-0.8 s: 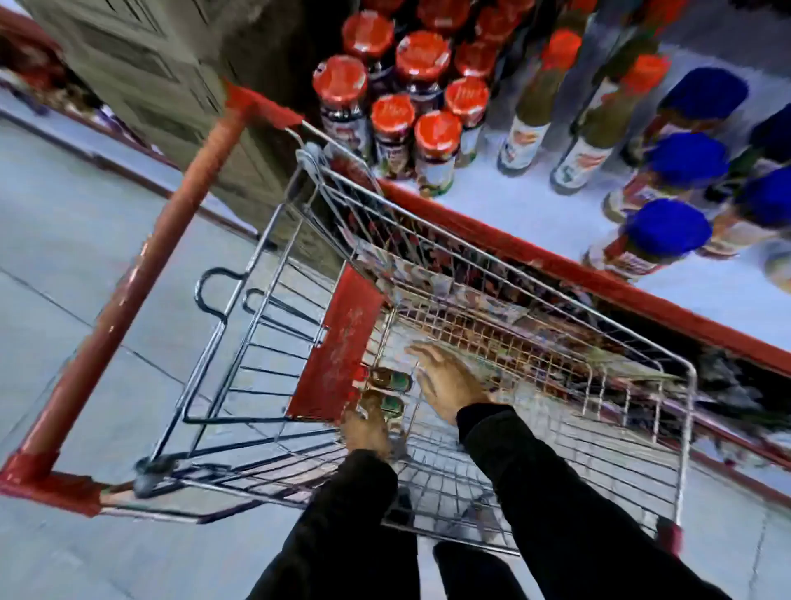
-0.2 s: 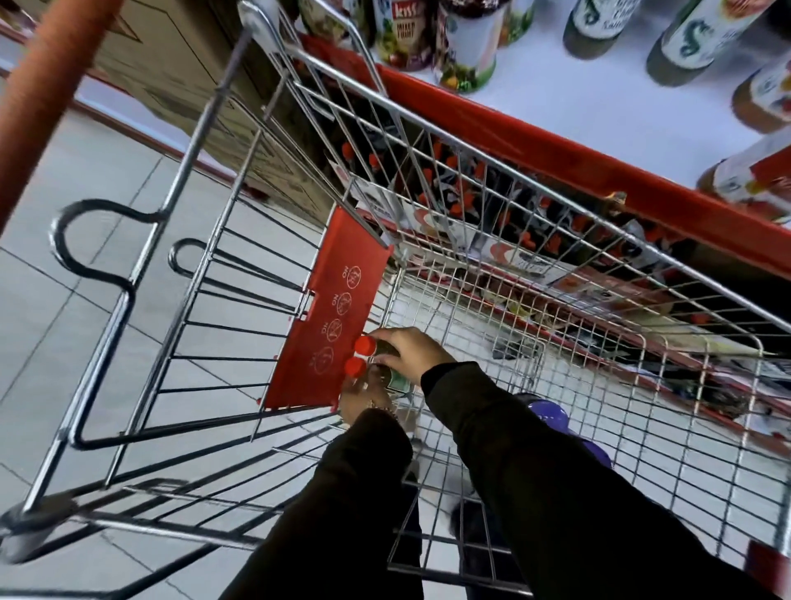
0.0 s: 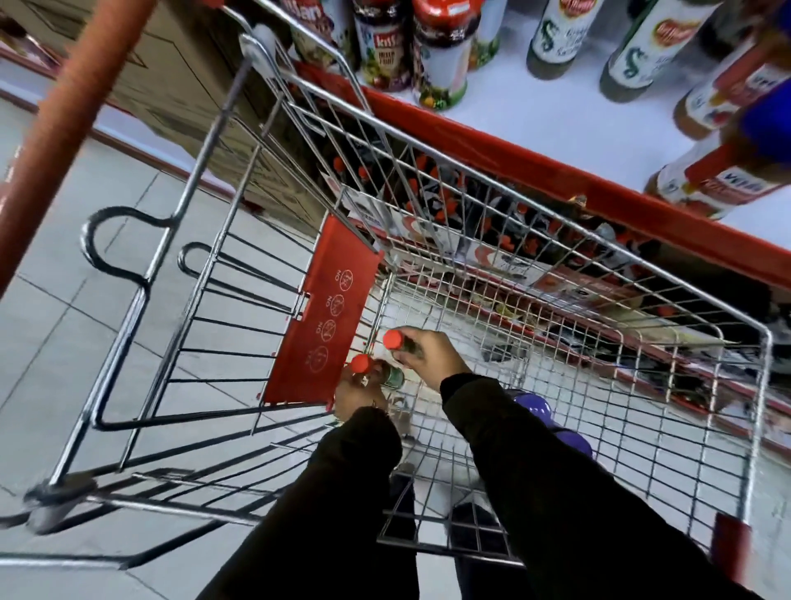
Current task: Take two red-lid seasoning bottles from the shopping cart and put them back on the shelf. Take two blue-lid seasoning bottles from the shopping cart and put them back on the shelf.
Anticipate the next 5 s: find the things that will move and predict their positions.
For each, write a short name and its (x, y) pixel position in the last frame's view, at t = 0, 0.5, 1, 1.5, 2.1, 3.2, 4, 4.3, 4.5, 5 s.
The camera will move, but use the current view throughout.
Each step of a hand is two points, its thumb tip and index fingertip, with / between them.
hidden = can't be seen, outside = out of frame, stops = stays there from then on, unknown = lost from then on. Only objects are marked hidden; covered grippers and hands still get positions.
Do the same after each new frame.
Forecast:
red-lid green sauce bottle: (379, 371) (412, 354) (557, 73) (562, 40) (539, 62) stops
red-lid green sauce bottle: (405, 345) (490, 332) (674, 144) (675, 77) (648, 95) stops
blue-lid jar with dark contents: (530, 408) (530, 408) (530, 408) (530, 408) (530, 408) (534, 413) (674, 399) outside outside outside
blue-lid jar with orange contents: (569, 443) (569, 443) (569, 443) (569, 443) (569, 443) (567, 445) outside outside outside outside
left hand: (376, 370)/(361, 366) (416, 353)/(404, 325) (591, 48)/outside outside (579, 102)/(563, 28) (533, 430)/(528, 392) (687, 442)/(651, 366) outside outside outside
right hand: (398, 360)/(394, 335) (488, 339)/(508, 299) (711, 106)/(731, 78) (709, 25)/(734, 5) (731, 162)/(762, 109) (568, 466)/(564, 428) outside outside outside outside

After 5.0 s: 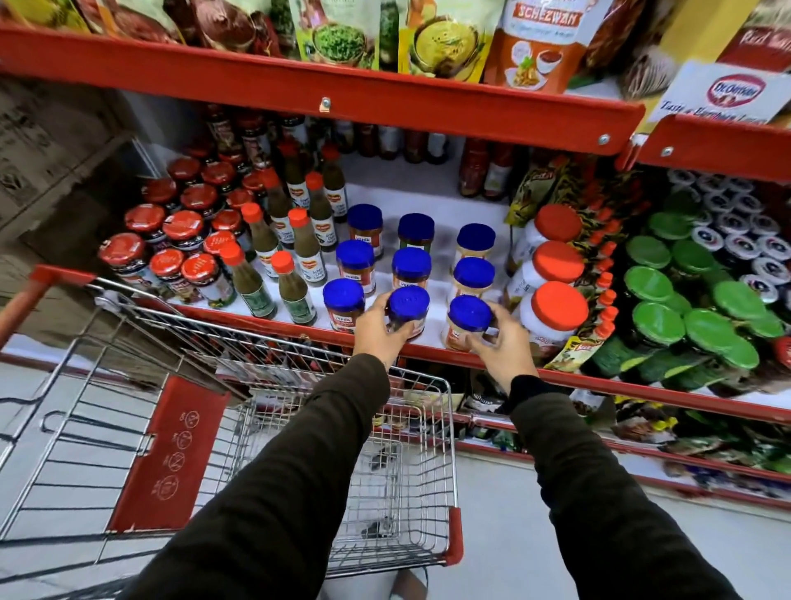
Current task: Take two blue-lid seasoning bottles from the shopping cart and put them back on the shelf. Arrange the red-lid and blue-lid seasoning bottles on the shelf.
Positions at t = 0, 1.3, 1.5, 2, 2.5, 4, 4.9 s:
blue-lid jar with dark contents: (407, 312) (383, 307) (383, 307) (383, 307) (383, 307) (397, 311) (398, 314)
left hand: (415, 326)/(398, 293) (238, 274)/(238, 258) (241, 274)/(233, 262) (237, 275)/(235, 256) (236, 269)/(222, 250) (306, 310)/(317, 308) (377, 298)/(387, 300)
right hand: (467, 341)/(477, 305) (271, 278)/(288, 273) (273, 282)/(280, 270) (266, 280)/(279, 271) (254, 282)/(277, 260) (402, 293)/(422, 283) (432, 300)/(418, 307)

